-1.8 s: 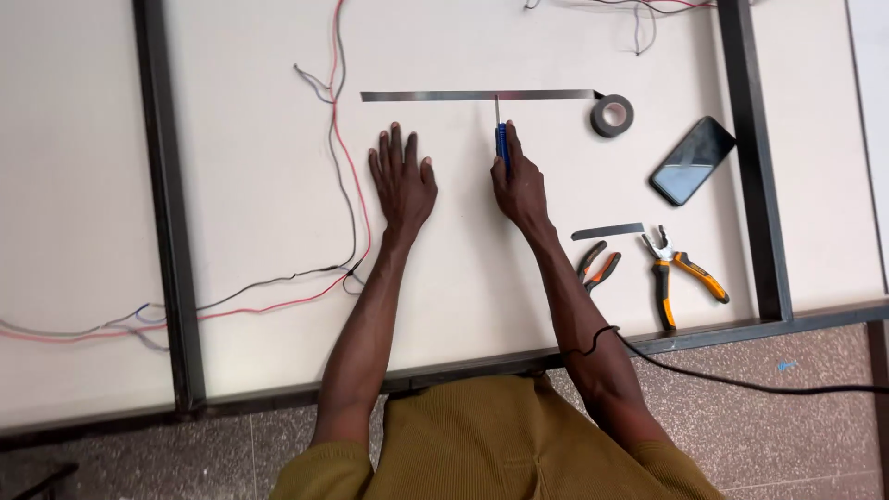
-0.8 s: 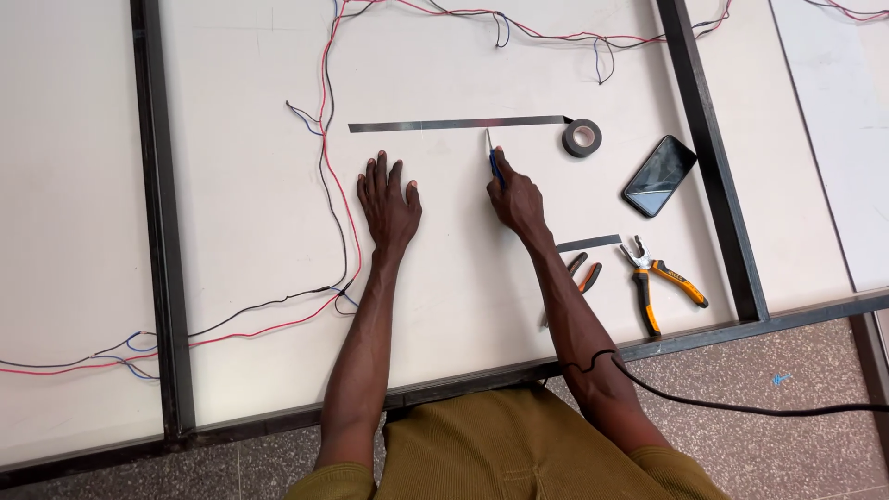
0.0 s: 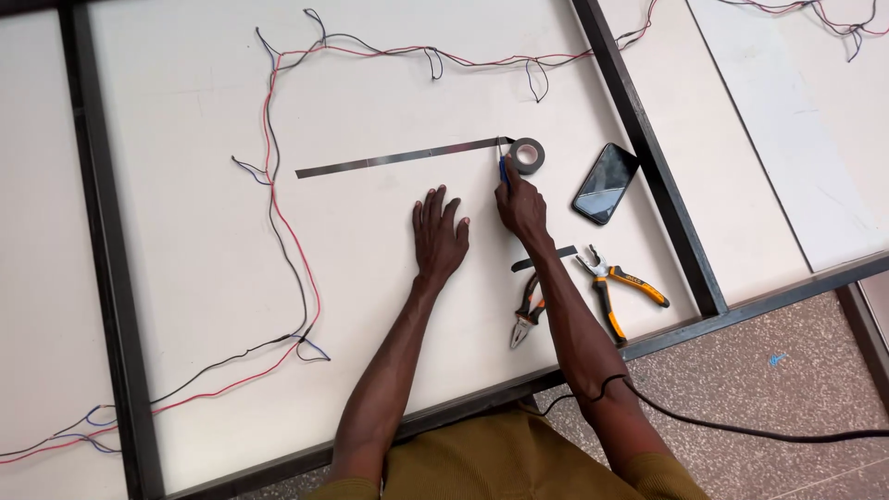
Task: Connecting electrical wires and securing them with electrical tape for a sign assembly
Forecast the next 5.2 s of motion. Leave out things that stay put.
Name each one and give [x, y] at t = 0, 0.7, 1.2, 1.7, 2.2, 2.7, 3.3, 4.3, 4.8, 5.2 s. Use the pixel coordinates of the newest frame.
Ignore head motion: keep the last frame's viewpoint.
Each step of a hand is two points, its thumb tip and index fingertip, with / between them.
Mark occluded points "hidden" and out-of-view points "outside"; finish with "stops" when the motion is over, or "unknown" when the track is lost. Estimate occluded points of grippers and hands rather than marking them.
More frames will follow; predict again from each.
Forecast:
blue utility knife: [504, 176] [491, 232] [488, 235] [488, 235] [488, 235] [486, 232] [448, 319] stops
roll of black electrical tape: [526, 156] [526, 156] [521, 147] [449, 221] [418, 249] [406, 263] [407, 265] [395, 275] [432, 274] [438, 260]
left hand: [467, 219]/[458, 201] [425, 210]/[421, 193] [443, 213]/[446, 208] [427, 217]/[420, 189] [386, 222]/[399, 229] [389, 225]/[398, 231] [394, 224]/[402, 229] [363, 228]/[364, 233] [260, 232]/[258, 241] [214, 232]/[212, 241]
right hand: [504, 184]/[505, 158] [488, 233]/[485, 213] [517, 167]/[525, 159] [458, 239]/[457, 229] [423, 266]/[420, 260] [460, 227]/[484, 192] [417, 296]/[418, 278] [398, 305]/[398, 292] [419, 264]/[436, 279] [436, 276]/[435, 261]

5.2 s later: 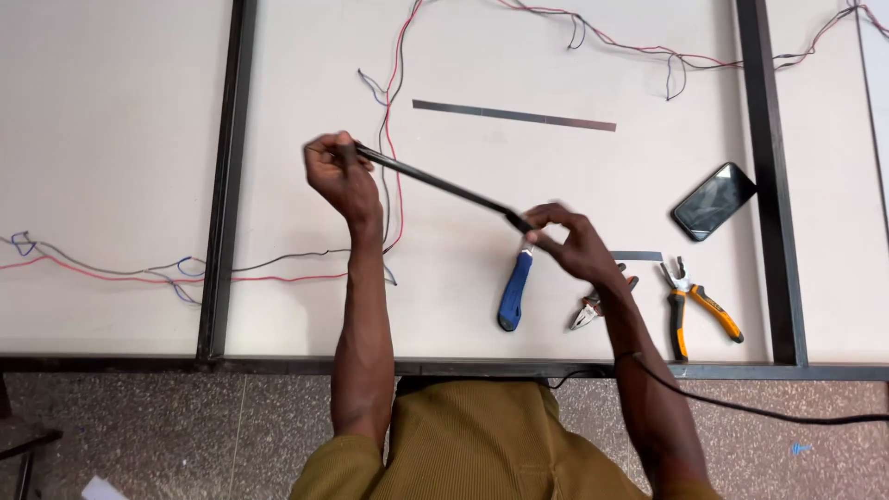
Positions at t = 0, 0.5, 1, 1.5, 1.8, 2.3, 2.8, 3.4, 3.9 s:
roll of black electrical tape: [529, 225] [605, 200] [618, 146] [616, 144] [617, 142] [615, 143] [614, 141] [639, 146] [626, 140]
long strip of black tape: [438, 182] [482, 168] [507, 136] [503, 136] [507, 134] [504, 136] [506, 137] [511, 137] [497, 137]
left hand: [341, 132]/[336, 140] [373, 140]/[358, 136] [410, 124]/[390, 107] [406, 126]/[390, 107] [436, 140]/[428, 125] [548, 162]/[510, 130] [619, 181]/[586, 140] [628, 179]/[596, 138] [563, 184]/[539, 143]
right hand: [525, 239]/[527, 226] [588, 200]/[597, 198] [595, 147]/[606, 149] [595, 143]/[607, 147] [596, 143]/[606, 144] [593, 143]/[605, 144] [615, 145]/[613, 126] [622, 150]/[628, 144] [575, 217]/[584, 192]

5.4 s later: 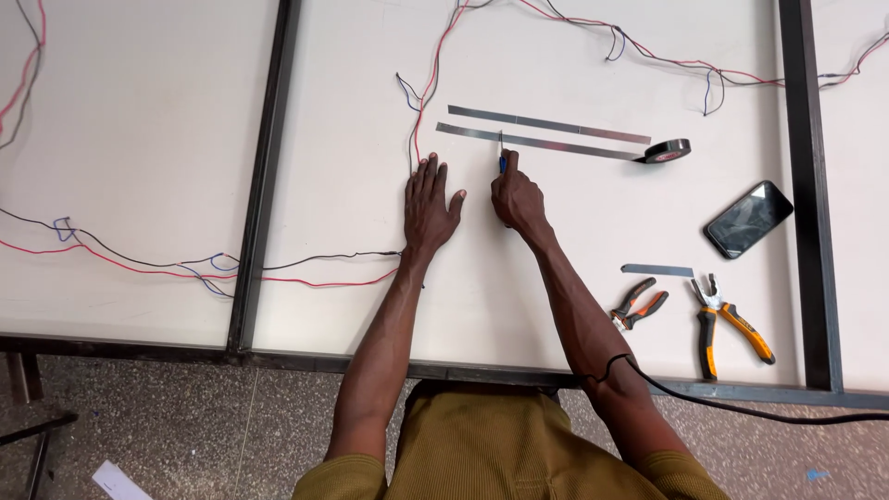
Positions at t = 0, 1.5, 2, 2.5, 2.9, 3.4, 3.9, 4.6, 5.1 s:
blue utility knife: [504, 171] [574, 199] [635, 195] [634, 187] [634, 190] [626, 211] [586, 233] [593, 244] [601, 290]
roll of black electrical tape: [667, 151] [667, 151] [667, 151] [667, 151] [667, 151] [667, 151] [667, 151] [671, 159] [633, 185]
left hand: [464, 190]/[445, 166] [493, 199]/[488, 177] [492, 199]/[488, 177] [492, 198]/[486, 178] [493, 200]/[488, 178] [492, 200]/[487, 179] [494, 203]/[490, 179] [568, 250]/[581, 221] [571, 220]/[579, 228]
right hand: [502, 179]/[503, 156] [564, 209]/[568, 187] [622, 199]/[631, 178] [621, 193]/[628, 172] [622, 193]/[630, 172] [614, 215]/[622, 197] [576, 241]/[582, 230] [662, 161]/[668, 155] [625, 186]/[638, 176]

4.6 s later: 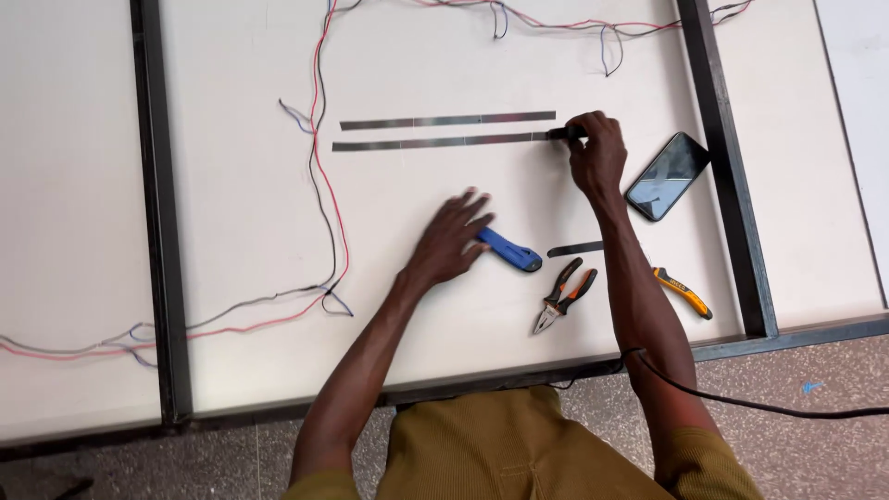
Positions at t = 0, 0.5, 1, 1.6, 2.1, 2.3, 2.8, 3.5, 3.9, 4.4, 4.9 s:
blue utility knife: [497, 244] [519, 287] stops
roll of black electrical tape: [574, 132] [531, 172] [497, 211] [449, 244] [441, 246] [459, 223] [464, 259] [549, 208] [595, 169] [585, 159] [585, 159]
long strip of black tape: hidden hidden hidden hidden hidden [420, 208] [401, 216] [380, 202] [457, 171] stops
left hand: [489, 247]/[495, 215] [479, 219]/[489, 226] [467, 203]/[471, 192] [435, 219]/[440, 213] [430, 218]/[435, 217] [391, 195]/[396, 193] [352, 179]/[356, 178] [219, 204]/[216, 198] [340, 177]/[333, 169] [341, 171]/[335, 164] [344, 172]/[302, 151]
right hand: [564, 137]/[568, 130] [523, 175]/[531, 163] [489, 218]/[498, 207] [457, 270]/[451, 246] [438, 277]/[441, 260] [447, 241]/[464, 227] [488, 266]/[472, 274] [525, 210]/[549, 212] [566, 166]/[591, 171] [556, 157]/[585, 160] [556, 154]/[585, 162]

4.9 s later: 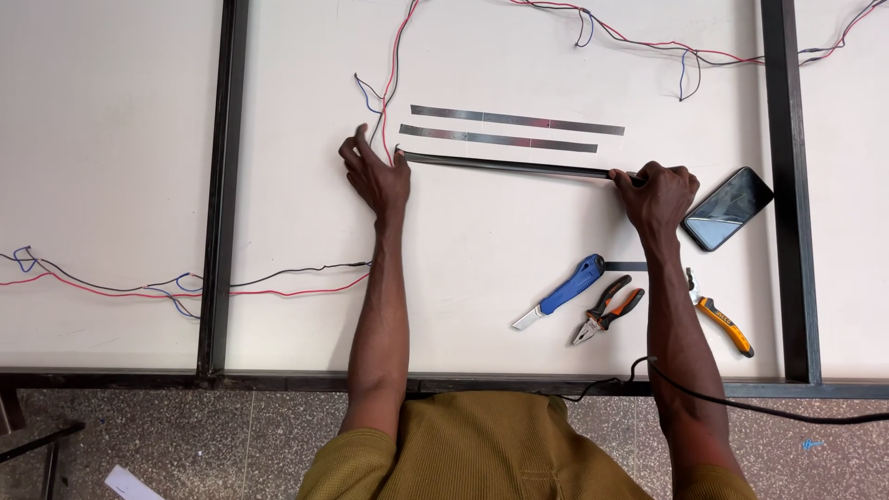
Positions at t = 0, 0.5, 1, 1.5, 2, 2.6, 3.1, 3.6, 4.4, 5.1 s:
blue utility knife: [563, 292] [563, 292] [563, 292] [563, 292] [563, 292] [545, 259] [467, 213] [479, 242] [531, 224] [587, 228]
roll of black electrical tape: [640, 179] [635, 181] [630, 184] [630, 186] [627, 194] [623, 201] stops
long strip of black tape: [506, 165] [498, 168] [498, 169] [495, 170] [492, 173] stops
left hand: [399, 155]/[364, 127] [398, 168]/[382, 144] [401, 178]/[401, 152] [507, 193]/[464, 157] [615, 229]/[594, 179] [437, 193]/[402, 164] [413, 187]/[399, 168] stops
right hand: [611, 170]/[638, 182] [607, 172]/[636, 183] [603, 174]/[633, 185] [600, 178]/[629, 187] [605, 190]/[632, 173] [534, 267]/[544, 248] [463, 194]/[472, 203] [475, 222]/[479, 239] [531, 201]/[529, 222] [586, 204]/[589, 232]

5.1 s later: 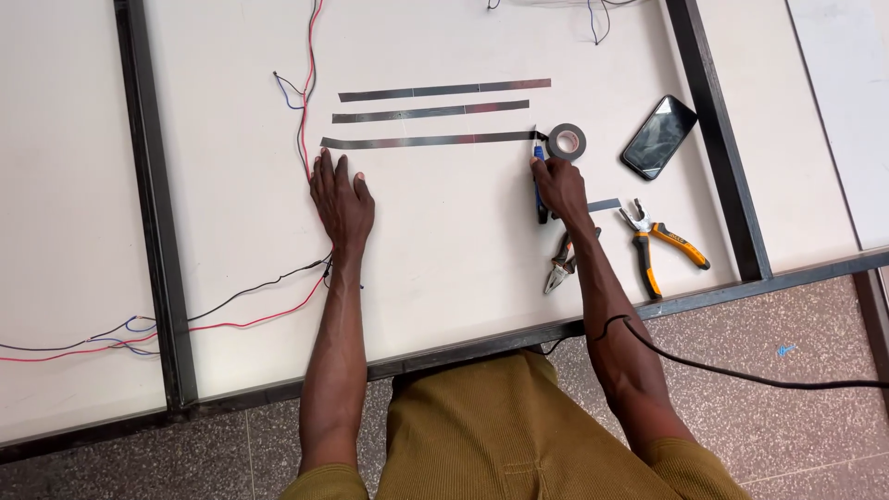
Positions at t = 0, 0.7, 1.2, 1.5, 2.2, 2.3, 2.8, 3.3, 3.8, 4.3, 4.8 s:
blue utility knife: [539, 176] [499, 221] [502, 215] [491, 225] [472, 265] stops
roll of black electrical tape: [565, 142] [565, 142] [565, 142] [565, 142] [564, 134] [564, 132] [502, 166] [477, 198] [426, 251] [407, 263] [407, 263]
small black and orange pliers: [567, 260] [567, 260] [567, 260] [567, 260] [567, 260] [567, 260] [567, 260] [567, 260] [567, 260] [572, 260] [596, 259]
left hand: [360, 175]/[345, 158] [361, 176]/[345, 159] [390, 178]/[380, 164] [390, 177]/[381, 163] [386, 179]/[379, 162] [386, 175]/[378, 161] [467, 170]/[466, 149] [468, 184]/[463, 178] [411, 238]/[407, 231] [501, 221]/[501, 216] [556, 220]/[551, 218]
right hand: [534, 156]/[544, 184] [503, 207]/[492, 219] [498, 200]/[488, 222] [486, 234]/[482, 237] [554, 149]/[562, 138] [551, 148]/[565, 140] [505, 192]/[509, 174] [482, 224]/[479, 208] [442, 262]/[432, 233] [555, 230]/[555, 225] [589, 232]/[583, 222]

